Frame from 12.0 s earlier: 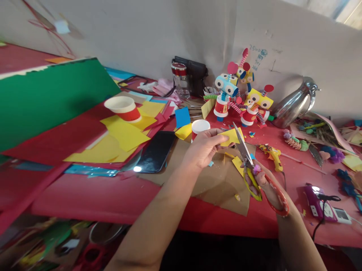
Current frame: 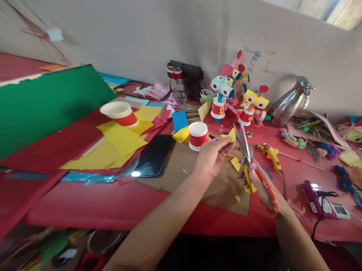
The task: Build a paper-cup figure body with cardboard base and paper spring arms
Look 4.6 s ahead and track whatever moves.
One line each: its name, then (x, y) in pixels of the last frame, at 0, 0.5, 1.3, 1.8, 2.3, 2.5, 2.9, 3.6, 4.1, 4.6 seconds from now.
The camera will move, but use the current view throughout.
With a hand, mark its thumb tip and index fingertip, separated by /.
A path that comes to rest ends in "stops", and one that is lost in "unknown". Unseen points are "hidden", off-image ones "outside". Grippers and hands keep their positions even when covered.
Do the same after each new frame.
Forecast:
scissors with red and yellow handles: (249, 164) (244, 166) (245, 165) (245, 166) (251, 162) (267, 154) (273, 153) (252, 162) (246, 165) (246, 165)
small yellow paper cutout: (231, 135) (232, 137) (232, 138) (232, 137) (232, 137) (240, 143) (251, 156) (237, 141) (233, 140) (233, 140)
left hand: (233, 138)/(228, 139) (237, 138)/(229, 144) (235, 139)/(228, 144) (234, 139)/(227, 143) (234, 139)/(228, 143) (241, 146)/(236, 147) (251, 158)/(247, 157) (239, 142)/(234, 145) (236, 141)/(232, 144) (234, 141)/(231, 145)
right hand: (245, 171)/(242, 175) (242, 170)/(237, 175) (245, 166)/(240, 176) (245, 168)/(243, 177) (249, 162)/(247, 172) (246, 161)/(253, 160) (251, 158)/(257, 158) (249, 164)/(242, 168) (244, 168)/(237, 172) (244, 170)/(241, 174)

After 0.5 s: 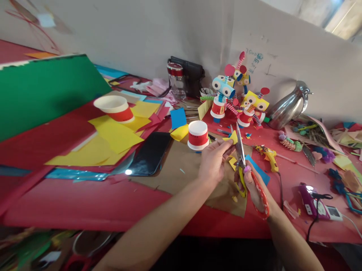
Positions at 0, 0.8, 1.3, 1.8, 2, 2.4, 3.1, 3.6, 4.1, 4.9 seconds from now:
scissors with red and yellow handles: (245, 167) (246, 167) (246, 167) (252, 163) (268, 156) (274, 154) (254, 163) (246, 166) (247, 166) (252, 163)
small yellow paper cutout: (232, 138) (233, 138) (233, 138) (232, 138) (240, 144) (250, 158) (237, 141) (234, 140) stops
left hand: (237, 139)/(229, 144) (235, 139)/(229, 145) (234, 140)/(228, 144) (234, 139)/(228, 143) (241, 147)/(236, 148) (251, 160)/(246, 158) (239, 143)/(235, 146) (236, 141)/(233, 145) (235, 142)/(231, 146) (235, 140)/(229, 142)
right hand: (242, 171)/(236, 176) (245, 168)/(239, 177) (245, 169)/(242, 178) (249, 163)/(245, 173) (245, 162)/(252, 161) (251, 160)/(256, 159) (249, 165)/(241, 169) (243, 169)/(236, 173) (244, 171)/(240, 175) (251, 163)/(248, 173)

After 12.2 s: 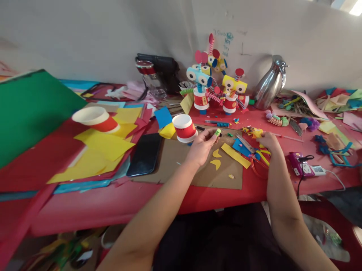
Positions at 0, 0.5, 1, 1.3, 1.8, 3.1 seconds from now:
yellow hot glue gun: (256, 133) (282, 109) (256, 122) (250, 130) (243, 133) (259, 130)
right hand: (256, 140)/(258, 140) (276, 118)/(279, 119) (247, 126)/(250, 129) (249, 131)/(243, 142) (242, 135)/(240, 147) (251, 128)/(257, 140)

